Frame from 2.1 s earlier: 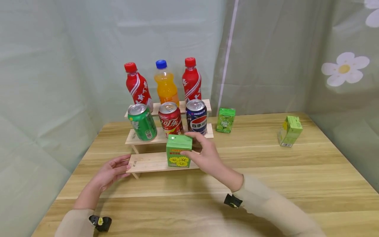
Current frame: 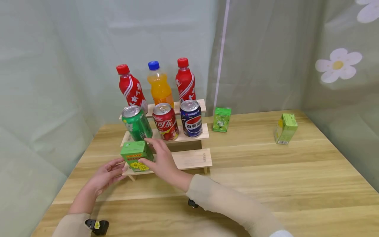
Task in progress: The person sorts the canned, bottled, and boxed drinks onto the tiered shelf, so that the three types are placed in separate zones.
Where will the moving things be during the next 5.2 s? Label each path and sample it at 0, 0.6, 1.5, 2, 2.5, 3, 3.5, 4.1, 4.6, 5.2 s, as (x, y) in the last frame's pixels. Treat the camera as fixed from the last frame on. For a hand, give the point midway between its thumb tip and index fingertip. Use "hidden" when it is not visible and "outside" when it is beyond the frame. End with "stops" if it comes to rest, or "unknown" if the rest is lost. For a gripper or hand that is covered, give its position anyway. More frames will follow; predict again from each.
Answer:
bright green grape juice carton: (221, 120) (221, 120) (221, 120) (221, 120) (222, 120) (222, 121) (222, 121) (225, 121) (227, 113) (227, 106)
right hand: (134, 149) (151, 148) (229, 97) (224, 107) (221, 113) (221, 115) (221, 116) (224, 115) (227, 107) (229, 99)

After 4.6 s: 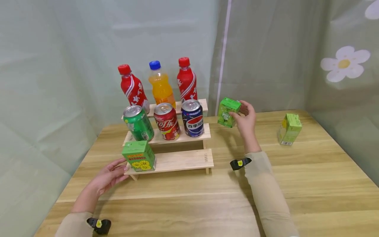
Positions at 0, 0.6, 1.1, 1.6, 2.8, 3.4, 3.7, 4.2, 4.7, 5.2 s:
bright green grape juice carton: (229, 113) (229, 106) (229, 112) (221, 127) (176, 153) (169, 153) stops
right hand: (229, 107) (231, 99) (231, 104) (224, 120) (175, 146) (168, 146) (167, 146) (177, 149) (206, 146) (241, 130)

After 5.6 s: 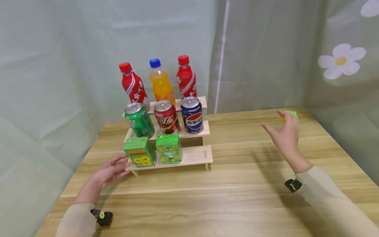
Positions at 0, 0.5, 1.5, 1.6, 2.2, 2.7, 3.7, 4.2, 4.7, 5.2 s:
lime green, yellow and white drink carton: (288, 119) (286, 125) (287, 126) (287, 126) (283, 129) (276, 133) (265, 140) (251, 143) (234, 144) (211, 143)
right hand: (264, 118) (282, 116) (287, 121) (287, 121) (283, 125) (275, 128) (268, 136) (254, 139) (236, 139) (213, 137)

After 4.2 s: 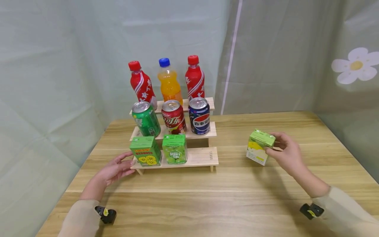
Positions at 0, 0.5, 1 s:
lime green, yellow and white drink carton: (260, 147) (243, 147) (220, 146)
right hand: (261, 143) (243, 142) (220, 139)

